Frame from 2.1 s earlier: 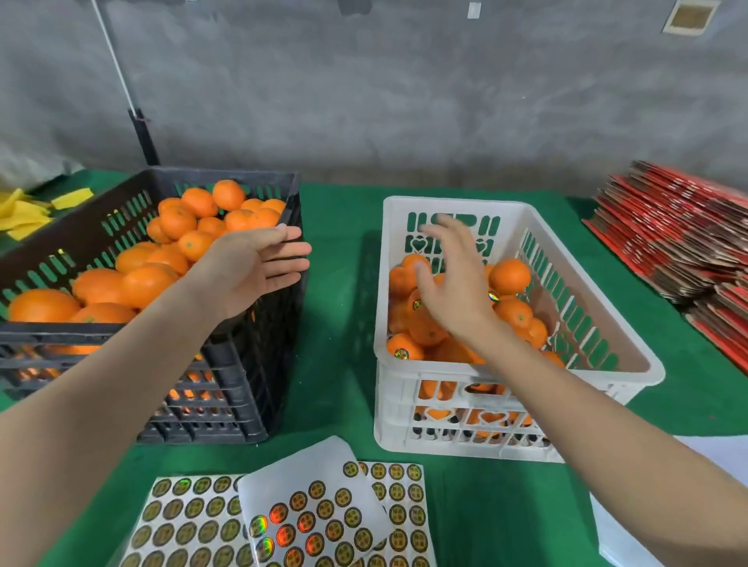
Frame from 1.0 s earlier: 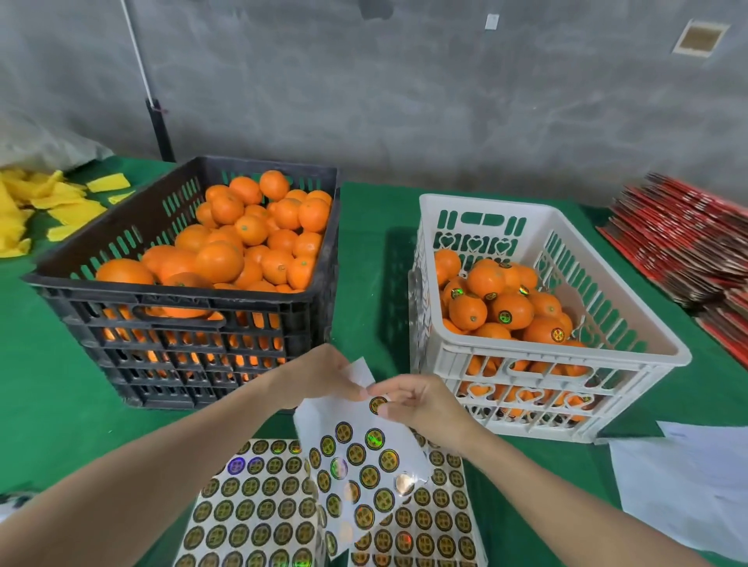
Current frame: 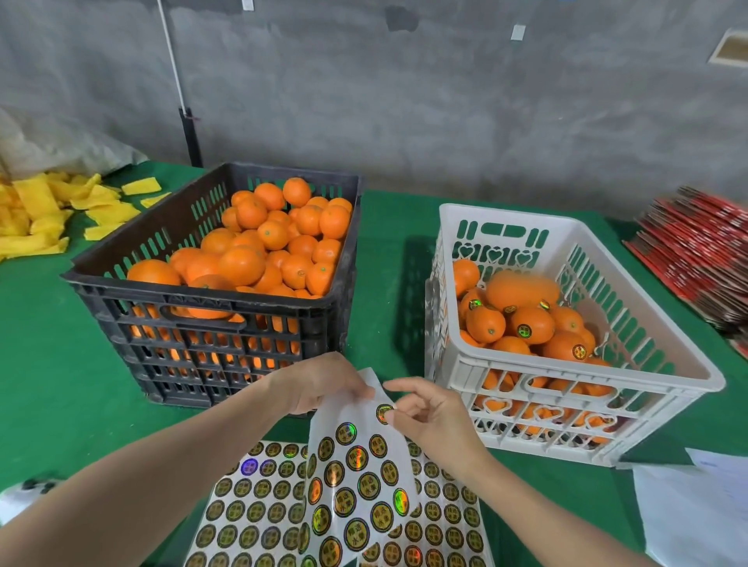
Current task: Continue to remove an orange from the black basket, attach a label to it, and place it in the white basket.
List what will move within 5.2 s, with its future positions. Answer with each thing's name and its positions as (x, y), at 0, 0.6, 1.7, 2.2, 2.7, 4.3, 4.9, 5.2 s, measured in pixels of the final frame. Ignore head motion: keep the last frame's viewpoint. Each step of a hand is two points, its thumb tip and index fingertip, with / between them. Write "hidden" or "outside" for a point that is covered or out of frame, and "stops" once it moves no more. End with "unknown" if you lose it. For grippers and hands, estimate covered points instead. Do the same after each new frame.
partly used sticker sheet: (356, 468) (354, 480) (344, 476) stops
orange: (241, 265) (241, 265) (239, 264) (338, 258) (441, 322) hidden hidden hidden
orange: hidden hidden hidden hidden (250, 264) (250, 264) (246, 232) (244, 217)
round holographic sticker: (385, 414) (391, 412) (365, 306) (369, 295) (461, 322) hidden hidden hidden
left hand: (367, 395)/(369, 405) (374, 399)/(378, 407) (240, 291)/(224, 285) (327, 209)/(349, 245) (467, 277)/(466, 320) (453, 247)/(472, 265) unknown
right hand: (384, 413)/(380, 398) (394, 407)/(388, 410) (368, 332)/(361, 302) (371, 288)/(369, 287) (457, 308)/(461, 315) (528, 269)/(546, 239) (353, 292)/(347, 269) (371, 424)/(382, 397)

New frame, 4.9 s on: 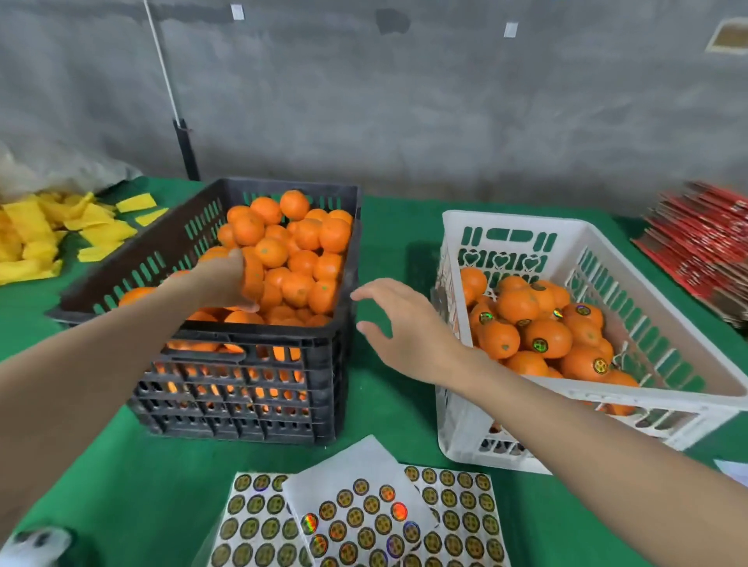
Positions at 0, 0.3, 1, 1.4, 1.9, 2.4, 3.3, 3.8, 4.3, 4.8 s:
partly used sticker sheet: (356, 506) (356, 514) (377, 471) (412, 462) (424, 473) (430, 492) (476, 432) (486, 424) (469, 380) (499, 329)
orange: (242, 255) (240, 239) (394, 397) (395, 392) (414, 365) (405, 367) (436, 382) (439, 389) (544, 260) (567, 290)
round holographic sticker: hidden hidden hidden (413, 432) (436, 413) (455, 401) (453, 377) (448, 387) (560, 254) hidden
right hand: (358, 318)/(351, 292) (382, 452)/(393, 420) (412, 420)/(427, 431) (444, 390)/(441, 398) (433, 415)/(427, 392) (458, 396)/(459, 400) (446, 363)/(450, 375) (444, 378)/(462, 307) (515, 273)/(553, 232) (567, 305)/(585, 281)

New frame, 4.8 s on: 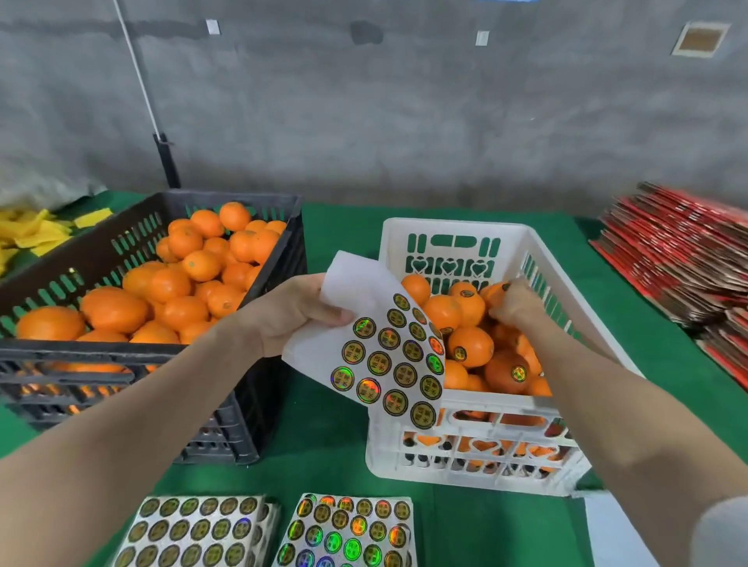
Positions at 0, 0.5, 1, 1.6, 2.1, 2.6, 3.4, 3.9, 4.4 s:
partly used sticker sheet: (374, 341) (358, 378) (303, 389) (287, 426) (272, 435) (270, 442) (278, 453) (318, 458) (337, 498)
orange: (183, 313) (183, 313) (183, 313) (183, 313) (183, 313) (183, 313) (183, 313) (196, 287) (209, 263)
round holographic sticker: hidden (387, 339) (303, 374) (246, 428) (238, 444) (235, 440) (239, 314) (257, 324) hidden
left hand: (353, 324)/(382, 306) (327, 362)/(364, 324) (233, 380)/(278, 362) (174, 419)/(246, 405) (191, 404)/(242, 409) (194, 393)/(227, 414) (193, 401)/(223, 410) unknown
right hand: (498, 311)/(518, 286) (388, 343)/(372, 317) (298, 375)/(281, 361) (244, 423)/(227, 410) (234, 437)/(235, 414) (234, 427)/(234, 420) (231, 410)/(239, 314) (251, 412)/(252, 326) (301, 462)/(314, 387)

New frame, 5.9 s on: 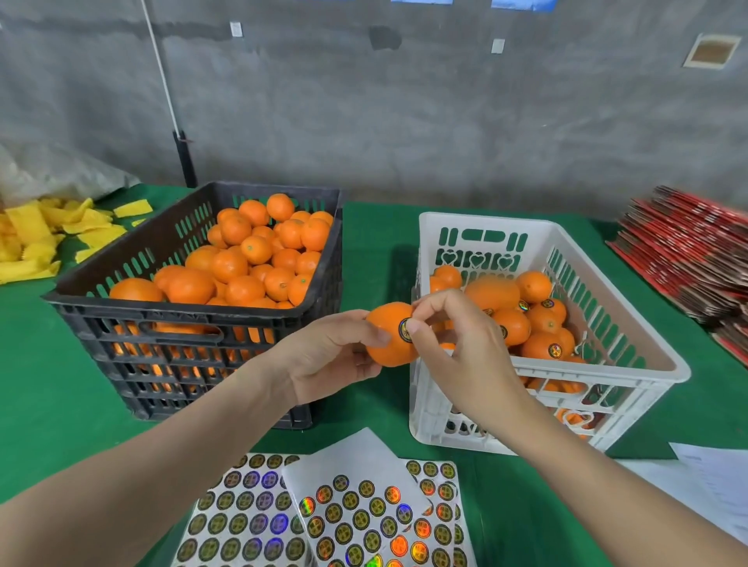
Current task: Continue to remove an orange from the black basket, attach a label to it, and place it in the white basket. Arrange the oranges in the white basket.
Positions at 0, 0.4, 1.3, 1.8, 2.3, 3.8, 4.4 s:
orange: (393, 334) (412, 296) hidden hidden hidden hidden hidden
round holographic sticker: (407, 330) (424, 301) hidden hidden hidden hidden hidden
round holographic sticker: hidden hidden hidden (478, 230) (475, 256) (461, 221) (452, 247)
left hand: (394, 348)/(401, 327) (408, 306)/(410, 294) unknown
right hand: (407, 320)/(411, 313) (388, 321)/(405, 264) (448, 256)/(442, 241) (488, 234)/(481, 228) (486, 263)/(477, 256) (462, 222)/(464, 220) (458, 246)/(455, 252)

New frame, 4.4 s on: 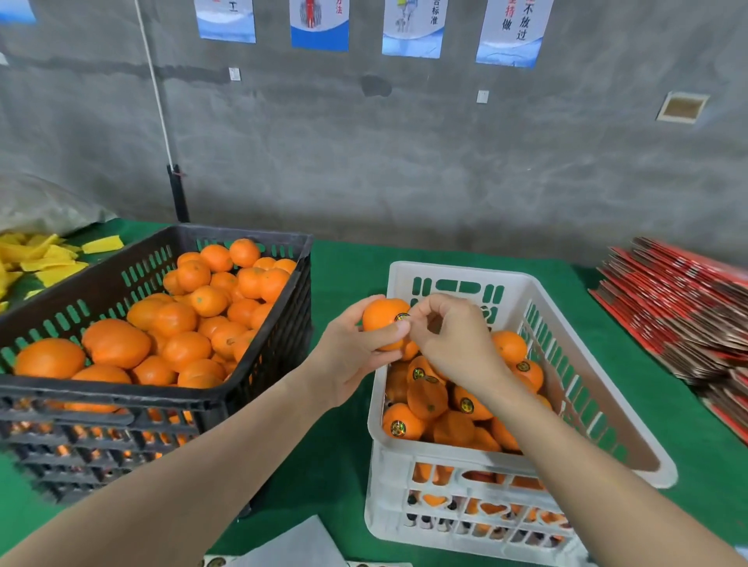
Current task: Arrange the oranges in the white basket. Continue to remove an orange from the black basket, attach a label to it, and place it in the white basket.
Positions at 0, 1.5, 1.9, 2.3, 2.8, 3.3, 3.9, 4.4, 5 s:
partly used sticker sheet: (294, 547) (294, 547) (294, 547) (294, 547) outside (314, 517) (295, 516) (323, 497) (344, 520)
orange: (387, 321) (440, 325) hidden hidden hidden hidden hidden hidden hidden
orange: hidden hidden hidden hidden (211, 382) (225, 472) (267, 435) (284, 419) (311, 425)
round holographic sticker: (402, 319) (434, 322) hidden hidden hidden hidden hidden hidden hidden
round holographic sticker: hidden hidden hidden hidden hidden (298, 489) (322, 454) (331, 440) (323, 430)
left hand: (408, 321)/(394, 293) (300, 295)/(312, 285) (198, 324)/(201, 310) unknown
right hand: (410, 317)/(404, 325) (430, 338)/(438, 312) (335, 306)/(339, 278) (268, 391)/(272, 379) (308, 539)/(311, 515) (340, 469)/(338, 432) (327, 444)/(335, 414) (338, 442)/(333, 442) (323, 423)/(326, 431)

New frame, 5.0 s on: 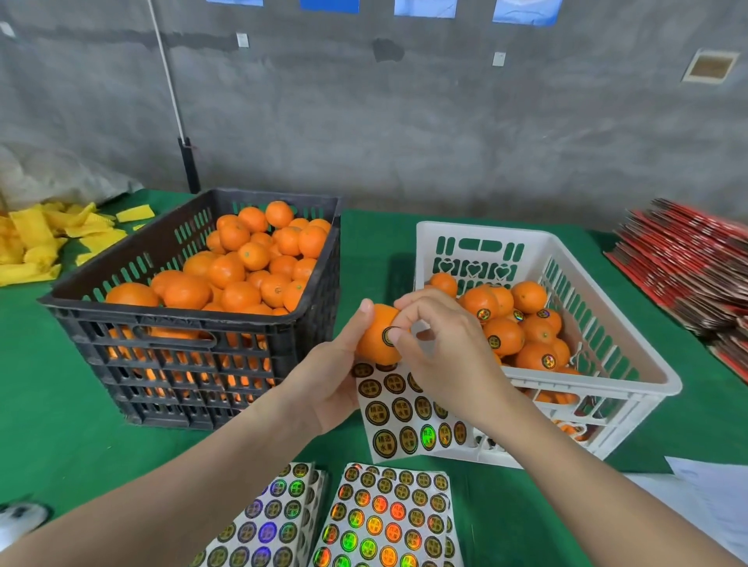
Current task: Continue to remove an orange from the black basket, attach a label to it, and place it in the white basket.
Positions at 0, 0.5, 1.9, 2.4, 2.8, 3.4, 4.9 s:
partly used sticker sheet: (409, 403) (401, 393) (387, 297) (372, 351) (351, 384) (332, 429) (334, 500)
round holographic sticker: hidden hidden (387, 275) (367, 318) (344, 345) (330, 294) (347, 303)
left hand: (374, 307)/(409, 337) (377, 300)/(400, 325) (383, 293)/(391, 279) (354, 300)/(357, 308) (337, 326)/(342, 328) (240, 265)/(234, 283) (325, 263)/(355, 288)
right hand: (390, 330)/(393, 335) (363, 327)/(364, 284) (389, 277)/(385, 261) (364, 319)/(371, 315) (356, 336)/(353, 343) (326, 364)/(331, 291) (348, 300)/(350, 304)

